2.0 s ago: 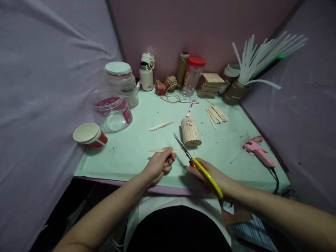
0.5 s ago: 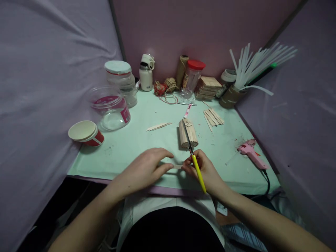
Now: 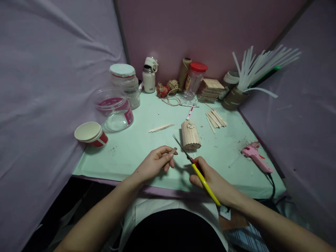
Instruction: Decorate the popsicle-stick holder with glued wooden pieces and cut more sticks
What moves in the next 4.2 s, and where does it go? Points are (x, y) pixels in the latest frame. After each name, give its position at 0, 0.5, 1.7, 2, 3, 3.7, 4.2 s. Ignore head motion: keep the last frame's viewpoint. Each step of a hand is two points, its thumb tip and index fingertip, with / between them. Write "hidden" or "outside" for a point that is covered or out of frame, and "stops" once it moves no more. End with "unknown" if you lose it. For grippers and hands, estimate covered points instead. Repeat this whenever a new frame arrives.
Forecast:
yellow and red scissors: (194, 165) (190, 169) (190, 169) (190, 170) (189, 170) (191, 172) (198, 144)
popsicle stick: (165, 154) (167, 155) (167, 156) (167, 157) (168, 160) (165, 162) (158, 134)
left hand: (175, 153)/(177, 155) (178, 156)/(179, 159) (178, 157)/(179, 160) (179, 158)/(179, 162) (180, 162)/(179, 166) (178, 161)/(178, 167) (167, 135)/(168, 135)
right hand: (188, 175)/(196, 170) (185, 182)/(194, 174) (183, 181)/(194, 175) (183, 178)/(195, 176) (181, 177)/(190, 178) (182, 180)/(192, 182) (191, 149)/(197, 156)

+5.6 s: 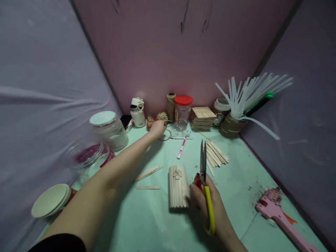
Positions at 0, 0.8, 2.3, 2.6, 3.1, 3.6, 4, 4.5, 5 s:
yellow and red scissors: (205, 185) (163, 216) (185, 220) (201, 216) (177, 229) (167, 229) (171, 229) (166, 250) (166, 250)
small cut wooden piece: (166, 124) (145, 221) hidden (162, 200) (157, 235) (154, 244) (148, 236) (139, 237) (141, 236)
popsicle-stick holder: (178, 188) (178, 188) (178, 188) (175, 190) (174, 193) stops
left hand: (168, 127)/(167, 126) (145, 222)/(145, 220) (150, 202)/(150, 201) (162, 202)/(162, 203) (157, 234)/(157, 237) (152, 246)/(154, 244) (148, 237)/(150, 229) (140, 238)/(140, 229) (143, 243)/(143, 234)
right hand: (190, 181)/(196, 190) (144, 226)/(161, 216) (171, 221)/(183, 213) (186, 216)/(199, 213) (155, 238)/(173, 230) (154, 242)/(166, 235) (157, 240)/(170, 234) outside/(170, 243) outside/(171, 246)

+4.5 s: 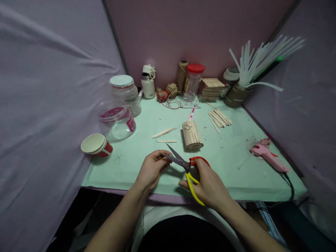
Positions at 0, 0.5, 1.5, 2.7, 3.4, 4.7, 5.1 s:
yellow and red scissors: (188, 169) (187, 170) (190, 174) (200, 158) (198, 157) (223, 145) (222, 145)
small cut wooden piece: (171, 158) (172, 159) (175, 164) (186, 164) (185, 165) (172, 148) (171, 147)
left hand: (173, 157)/(170, 155) (174, 162)/(172, 159) (176, 161)/(177, 161) (185, 164)/(186, 165) (186, 165)/(185, 166) (169, 148)/(171, 150) (170, 147)/(171, 149)
right hand: (183, 179)/(190, 166) (185, 179)/(191, 168) (188, 180)/(193, 174) (186, 164)/(197, 161) (187, 164)/(196, 160) (220, 150)/(226, 150) (221, 150)/(227, 150)

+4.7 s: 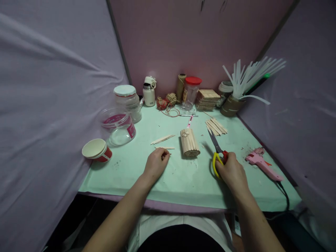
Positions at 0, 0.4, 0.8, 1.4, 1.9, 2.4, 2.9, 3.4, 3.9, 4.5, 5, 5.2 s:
yellow and red scissors: (219, 153) (219, 152) (219, 153) (224, 155) (202, 161) (206, 160) (200, 166) (202, 188) (201, 190) (202, 194) stops
small cut wooden piece: (170, 154) (170, 154) (167, 150) (178, 160) (187, 170) (191, 170) (186, 173) (186, 174) (185, 176) (186, 179) stops
left hand: (168, 154)/(169, 157) (168, 153)/(169, 156) (166, 150)/(166, 152) (178, 160)/(177, 162) (187, 170)/(185, 172) (179, 167)/(180, 163) (186, 171)/(185, 173) (184, 174)/(184, 172) (186, 176)/(186, 175) (189, 178)/(186, 177) stops
right hand: (217, 158)/(223, 158) (218, 158)/(224, 158) (217, 158)/(224, 157) (212, 160)/(222, 161) (188, 169)/(199, 165) (191, 167)/(201, 165) (190, 176)/(200, 170) (197, 207)/(202, 183) (196, 203)/(203, 191) (196, 208)/(204, 193) (196, 214)/(204, 192) (198, 209)/(206, 195)

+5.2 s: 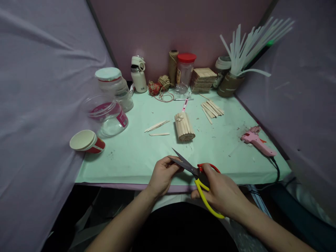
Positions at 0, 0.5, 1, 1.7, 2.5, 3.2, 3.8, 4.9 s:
yellow and red scissors: (197, 176) (200, 178) (208, 160) (196, 151) (188, 156) (192, 166) (193, 169) (198, 174)
small cut wooden piece: (181, 164) (182, 167) (186, 163) (181, 159) (183, 166) (173, 158) (175, 161) (178, 163)
left hand: (183, 163)/(180, 162) (185, 165)/(183, 165) (184, 161)/(183, 162) (181, 159)/(182, 162) (182, 168)/(184, 170) (174, 155)/(174, 156) (178, 158)/(177, 158) (181, 162)/(181, 162)
right hand: (192, 188)/(200, 175) (198, 184)/(203, 179) (196, 168)/(207, 166) (181, 159)/(192, 155) (184, 164)/(192, 160) (189, 179)/(194, 163) (189, 180)/(195, 169) (195, 179)/(200, 172)

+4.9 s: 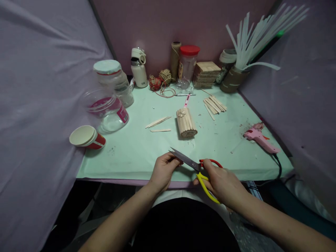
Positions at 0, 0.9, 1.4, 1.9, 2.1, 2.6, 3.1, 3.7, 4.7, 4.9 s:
yellow and red scissors: (200, 170) (202, 151) (195, 148) (188, 150) (193, 147) (193, 147) (192, 148) (193, 160) (198, 162) (197, 163)
small cut wooden piece: (180, 160) (186, 158) (185, 157) (183, 158) (182, 155) (184, 155) (182, 155) (174, 154) (180, 155) (178, 157)
left hand: (182, 158)/(182, 158) (187, 157)/(187, 159) (184, 158)/(185, 159) (181, 159)/(183, 159) (182, 156)/(182, 157) (184, 158)/(183, 158) (183, 156)/(182, 157) (175, 152)/(174, 150) (179, 154)/(180, 153) (178, 156)/(179, 156)
right hand: (196, 175)/(201, 168) (187, 158)/(197, 153) (186, 156)/(192, 151) (188, 156)/(189, 152) (188, 154)/(191, 150) (186, 155)/(190, 150) (185, 157)/(192, 151) (192, 170)/(195, 157) (195, 170)/(201, 160) (196, 172)/(202, 163)

